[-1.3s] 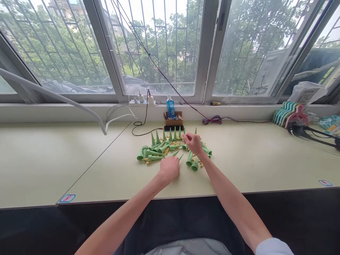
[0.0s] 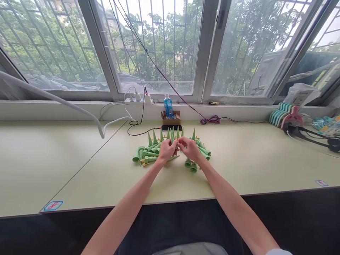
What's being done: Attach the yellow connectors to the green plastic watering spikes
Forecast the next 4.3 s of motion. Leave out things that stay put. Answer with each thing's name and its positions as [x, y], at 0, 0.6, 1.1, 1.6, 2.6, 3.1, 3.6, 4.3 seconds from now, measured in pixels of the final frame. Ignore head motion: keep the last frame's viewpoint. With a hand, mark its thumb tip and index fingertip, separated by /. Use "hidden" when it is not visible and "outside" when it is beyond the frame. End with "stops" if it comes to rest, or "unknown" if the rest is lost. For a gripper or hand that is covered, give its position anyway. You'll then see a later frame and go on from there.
left hand: [178, 140]/[175, 147] [178, 139]/[173, 148] [180, 149]/[172, 152] [176, 138]/[174, 136] [175, 138]/[175, 139] [178, 140]/[179, 138] [181, 142]/[181, 142] [180, 142]/[179, 144]
right hand: [178, 144]/[177, 144] [181, 141]/[180, 142] [181, 141]/[182, 142] [181, 141]/[182, 143] [181, 141]/[180, 143] [183, 138]/[181, 141] [183, 137]/[181, 142] [180, 140]/[177, 140]

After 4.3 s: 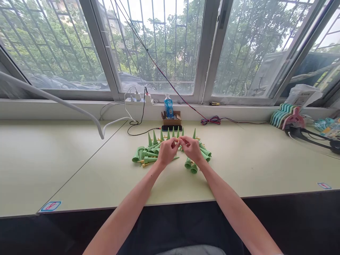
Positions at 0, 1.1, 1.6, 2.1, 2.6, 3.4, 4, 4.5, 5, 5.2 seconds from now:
left hand: [180, 142]/[179, 144] [179, 142]/[180, 141] [180, 143]/[180, 139] [177, 141]/[174, 138] [177, 145]/[174, 149] [175, 139]/[171, 145] [175, 138]/[173, 143] [177, 139]/[172, 145] stops
right hand: [180, 140]/[178, 140] [183, 138]/[181, 140] [182, 138]/[183, 142] [183, 138]/[183, 142] [183, 138]/[183, 143] [181, 140]/[182, 145] [178, 143]/[179, 148] stops

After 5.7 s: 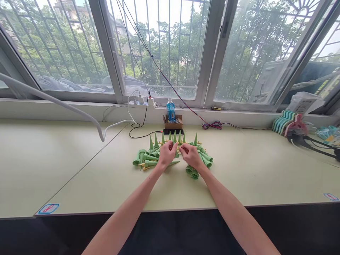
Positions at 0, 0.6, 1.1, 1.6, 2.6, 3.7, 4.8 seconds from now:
left hand: [178, 143]/[172, 150] [180, 145]/[177, 150] [179, 145]/[180, 151] [178, 141]/[176, 146] [183, 146]/[179, 148] stops
right hand: [179, 148]/[181, 153] [181, 147]/[182, 153] [182, 147]/[184, 151] [184, 142]/[184, 147] stops

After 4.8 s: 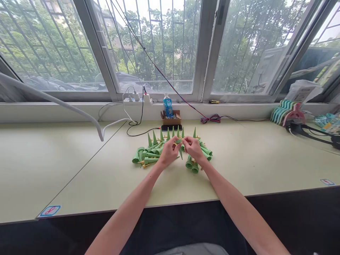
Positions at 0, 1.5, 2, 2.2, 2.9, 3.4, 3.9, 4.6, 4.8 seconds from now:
green plastic watering spike: [180, 148] [179, 144] [179, 144] [178, 145] [177, 141] [178, 142] [177, 136] [178, 137] [179, 139]
left hand: [182, 144]/[180, 143] [182, 145]/[181, 144] [184, 144]/[182, 144] [181, 140]/[181, 140] [173, 134]/[173, 140] [177, 136]/[176, 140] [181, 140]/[177, 136] [179, 137]/[177, 135] [174, 134]/[173, 139]

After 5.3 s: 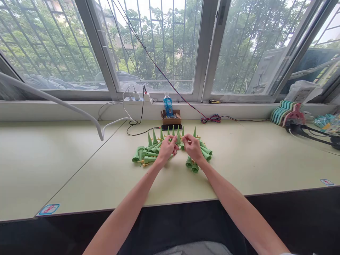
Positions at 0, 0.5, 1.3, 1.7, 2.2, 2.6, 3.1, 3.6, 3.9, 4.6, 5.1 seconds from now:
left hand: [179, 135]/[177, 140] [182, 138]/[179, 138] [182, 143]/[181, 137] [184, 142]/[181, 137] [172, 133]/[175, 142] [176, 134]/[178, 150] [177, 135]/[180, 149] [182, 139]/[183, 143] [184, 142]/[182, 140] [183, 140]/[181, 139] [176, 135]/[176, 144]

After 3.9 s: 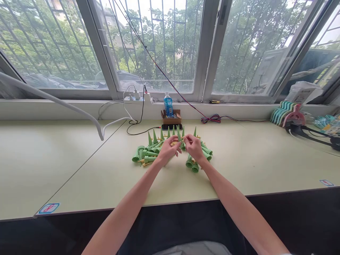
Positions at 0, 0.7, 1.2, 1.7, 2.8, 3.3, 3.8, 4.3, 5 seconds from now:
green plastic watering spike: [180, 137] [180, 136] [177, 140] [179, 140] [179, 145] [179, 142] [177, 140] [177, 140] [179, 142]
left hand: [184, 142]/[182, 139] [184, 140]/[181, 139] [176, 134]/[176, 144] [179, 136]/[177, 143] [181, 142]/[180, 137] [176, 134]/[175, 137] [175, 133]/[176, 141] [176, 134]/[178, 140] [181, 137]/[178, 138]

